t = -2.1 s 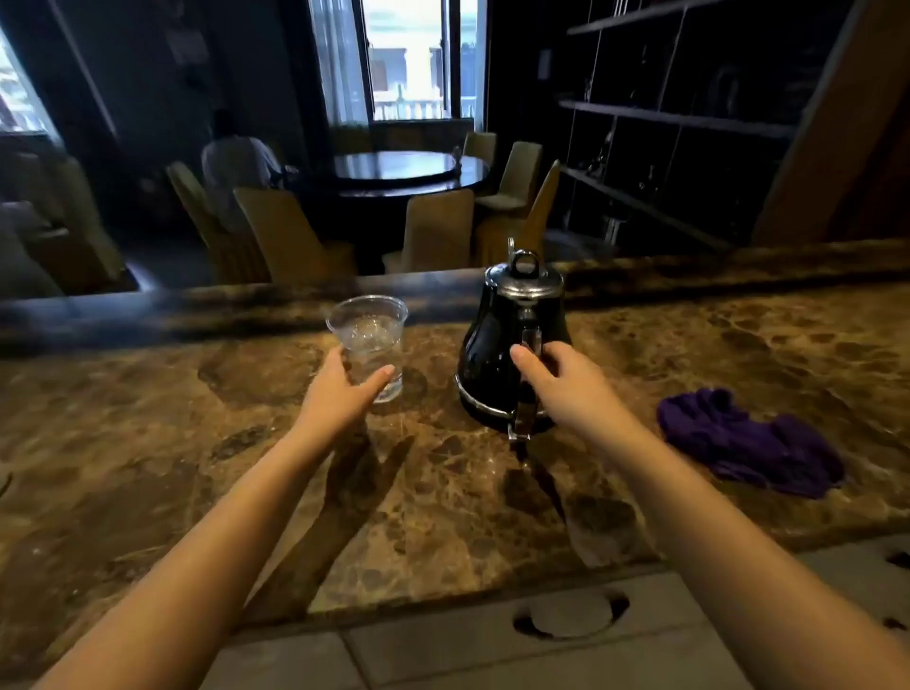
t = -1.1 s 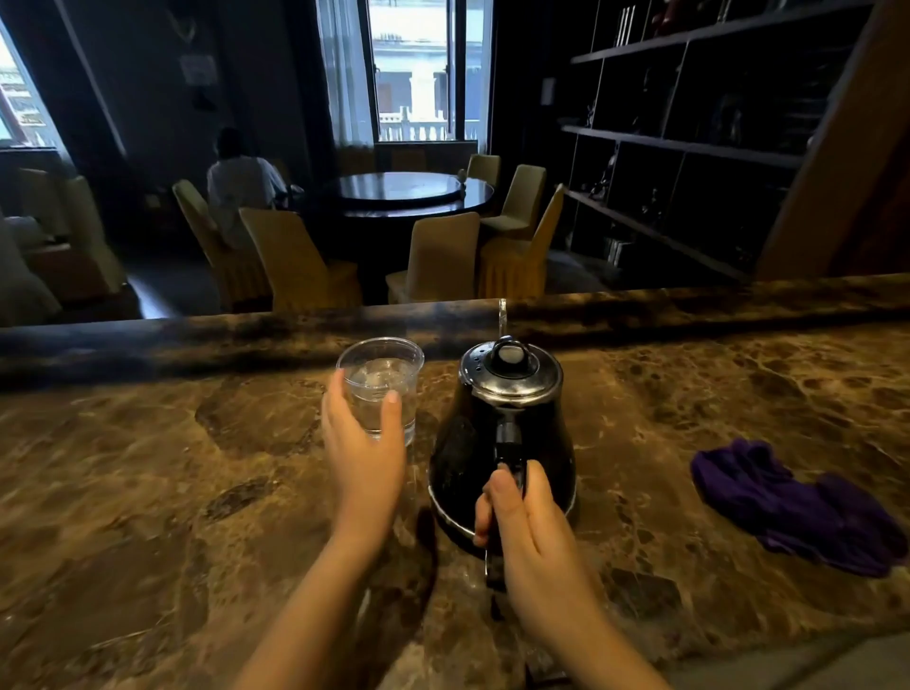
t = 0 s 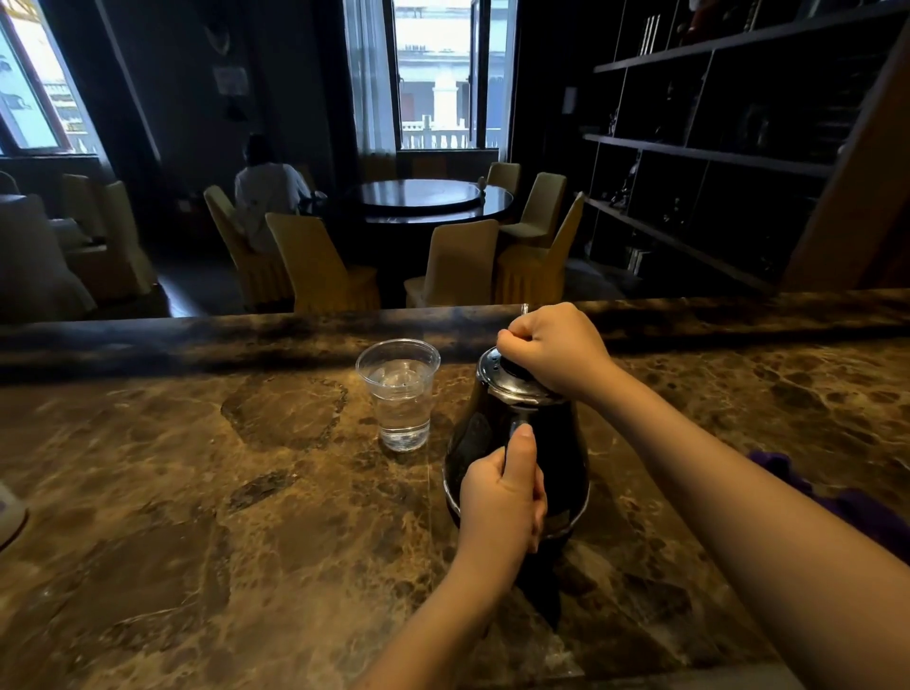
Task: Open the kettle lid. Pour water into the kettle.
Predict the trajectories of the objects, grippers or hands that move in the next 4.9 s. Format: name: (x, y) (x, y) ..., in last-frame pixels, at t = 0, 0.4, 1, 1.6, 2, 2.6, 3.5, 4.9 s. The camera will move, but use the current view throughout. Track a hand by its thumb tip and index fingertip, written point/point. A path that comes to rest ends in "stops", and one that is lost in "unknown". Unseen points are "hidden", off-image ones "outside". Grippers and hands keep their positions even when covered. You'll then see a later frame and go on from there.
black gooseneck kettle: (518, 448) (522, 451) (544, 458) (575, 456) (553, 451) (532, 435) (541, 422) (548, 421)
round steel kettle lid: (515, 371) (526, 338) (655, 415) (655, 478) (668, 477) stops
clear plastic cup: (401, 394) (401, 394) (401, 394) (401, 394) (401, 394) (403, 390) (466, 335) (473, 321)
left hand: (529, 426)/(543, 495) (530, 426)/(544, 500) (537, 423)/(555, 494) (579, 416)/(572, 472) (448, 416)/(419, 405) (435, 397)/(383, 360) (494, 346)/(461, 286) (496, 351)/(476, 273)
right hand: (497, 330)/(515, 364) (510, 305)/(526, 340) (645, 367)/(659, 412) (646, 431)/(663, 459) (608, 456)/(587, 477) (552, 423)/(559, 480) (561, 410)/(563, 461) (558, 408)/(557, 458)

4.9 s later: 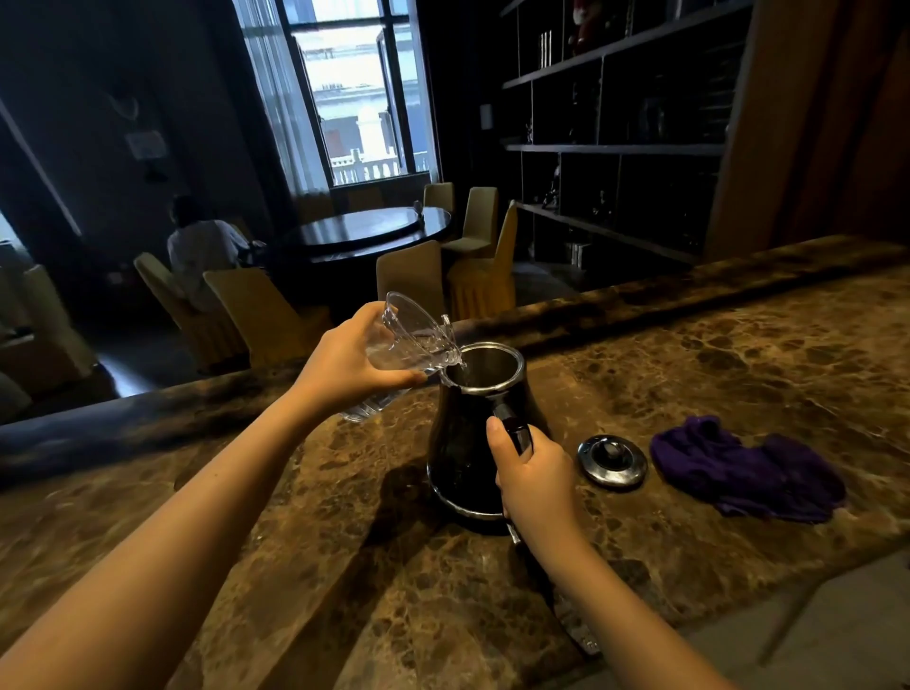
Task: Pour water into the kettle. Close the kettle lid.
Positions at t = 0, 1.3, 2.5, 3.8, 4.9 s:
black gooseneck kettle: (483, 434) (487, 438) (488, 436) (498, 434) (502, 459)
round steel kettle lid: (611, 460) (611, 460) (611, 460) (606, 462) (476, 374)
clear plastic cup: (401, 353) (407, 338) (405, 350) (352, 459) (352, 459)
left hand: (427, 377)/(397, 307) (430, 373)/(431, 286) (433, 373)/(400, 311) (531, 456)/(513, 441) (467, 422)/(493, 484)
right hand: (491, 419)/(499, 467) (490, 419)/(499, 465) (491, 419)/(500, 463) (596, 433)/(617, 426) (449, 346)/(471, 355)

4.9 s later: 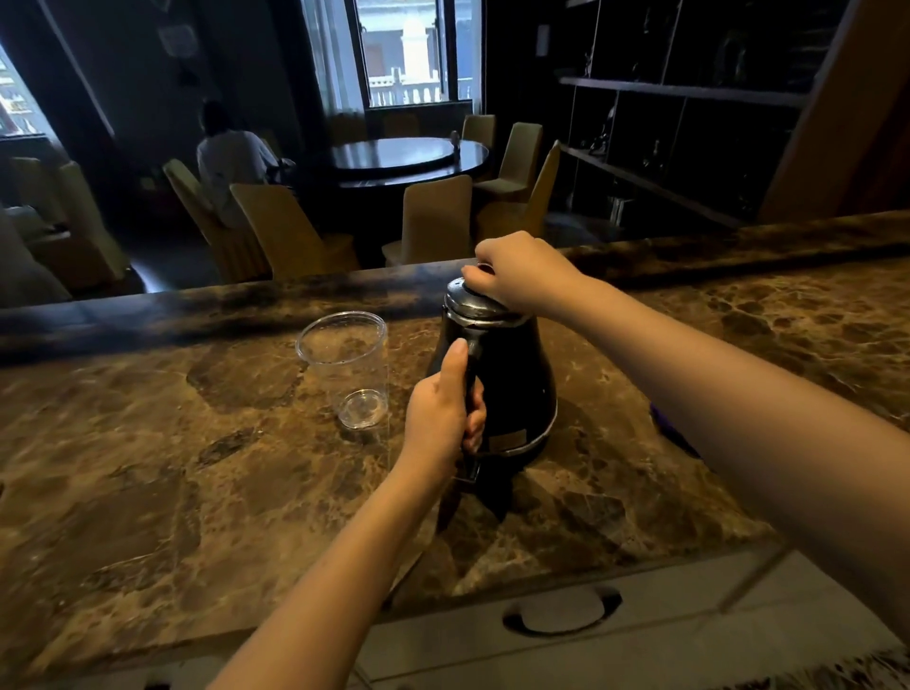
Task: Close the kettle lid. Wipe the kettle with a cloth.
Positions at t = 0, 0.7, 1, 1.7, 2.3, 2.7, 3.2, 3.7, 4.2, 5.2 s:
black gooseneck kettle: (495, 381) (499, 374) (509, 369) (515, 368) (514, 371) (518, 370) (513, 355) (510, 360) (515, 359) (526, 367)
round steel kettle lid: (482, 297) (486, 298) (506, 285) (525, 288) (525, 290) (527, 291) (523, 285) (522, 285) (518, 285) (537, 287)
purple cloth: (671, 430) (671, 430) (671, 430) (738, 426) (755, 435) (761, 387) (613, 406) (634, 417) (614, 425) (646, 422)
left hand: (464, 340)/(483, 403) (461, 333)/(461, 396) (453, 315)/(452, 375) (443, 313)/(448, 348) (462, 319)/(437, 352) (461, 315)/(440, 359) (451, 313)/(449, 359) (456, 316)/(450, 361) (456, 314)/(447, 360) (463, 302)/(452, 346)
right hand: (458, 266)/(480, 280) (474, 258)/(491, 273) (567, 251)/(571, 261) (790, 433)/(784, 427) (800, 412)/(809, 412) (745, 292)/(749, 304) (484, 379)/(495, 353) (524, 377)/(521, 349) (506, 437)/(491, 421) (587, 443)/(578, 400)

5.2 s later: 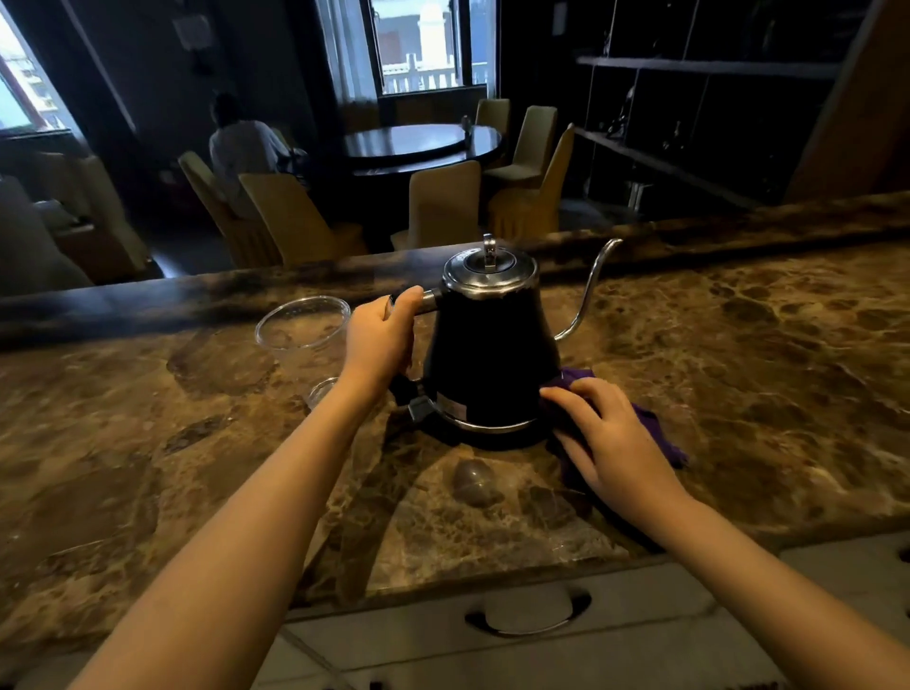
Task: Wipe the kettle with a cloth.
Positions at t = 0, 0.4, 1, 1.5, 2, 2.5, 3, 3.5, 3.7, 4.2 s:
black gooseneck kettle: (489, 353) (504, 346) (502, 342) (510, 335) (507, 338) (511, 338) (508, 334) (497, 346) (493, 351) (486, 349)
round steel kettle lid: (489, 266) (503, 262) (499, 259) (507, 254) (506, 259) (504, 258) (502, 256) (491, 263) (486, 263) (482, 263)
purple cloth: (614, 413) (601, 417) (542, 278) (592, 422) (547, 367) (684, 400) (505, 414) (471, 469) (609, 413) (542, 354)
left hand: (419, 284)/(409, 331) (447, 246)/(448, 279) (464, 231)/(453, 275) (464, 227)/(452, 267) (468, 229)/(458, 267) (459, 214)/(454, 225) (521, 264)/(483, 243) (523, 283)/(498, 250) (512, 287)/(499, 253) (512, 274)/(499, 251)
right hand: (556, 435)/(547, 389) (575, 436)/(579, 388) (500, 318)/(520, 262) (576, 430)/(583, 384) (523, 394)/(571, 322) (659, 419)/(690, 342) (486, 442)/(485, 373) (452, 490)/(467, 411) (571, 420)/(620, 358) (528, 344)/(546, 318)

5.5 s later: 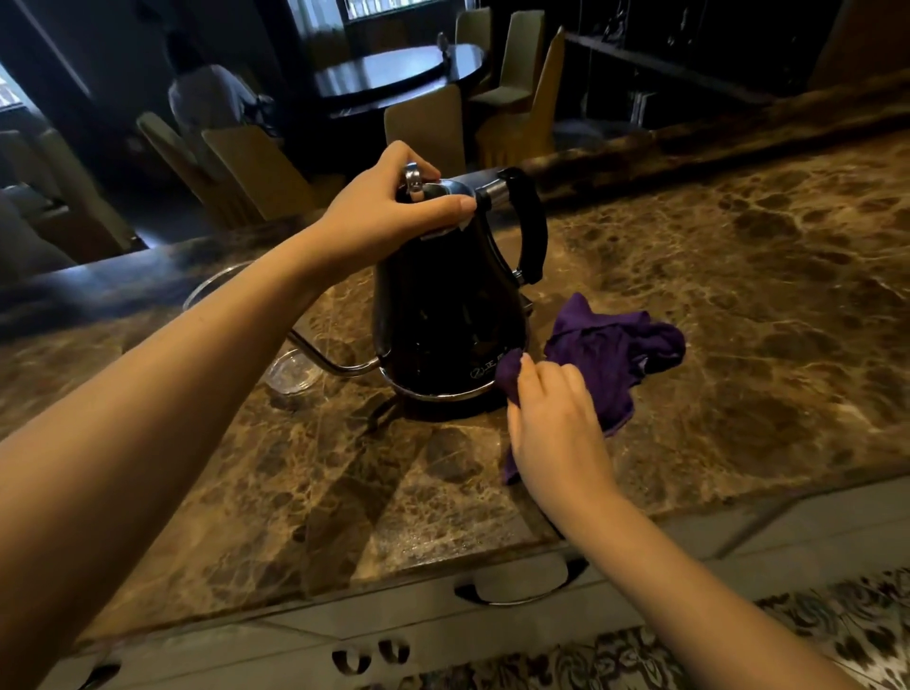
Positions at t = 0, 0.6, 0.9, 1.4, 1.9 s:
black gooseneck kettle: (446, 306) (446, 300) (439, 299) (444, 301) (467, 297)
round steel kettle lid: (427, 199) (424, 194) (425, 192) (429, 194) (451, 188)
purple cloth: (597, 359) (620, 320) (592, 341) (580, 360) (642, 328)
left hand: (473, 197)/(441, 176) (466, 192)/(437, 172) (474, 193)/(439, 175) (473, 196)/(441, 180) (489, 200)/(481, 172)
right hand: (515, 411)/(530, 368) (539, 310)/(531, 296) (481, 336)/(474, 292) (489, 430)/(458, 411) (657, 364)/(646, 321)

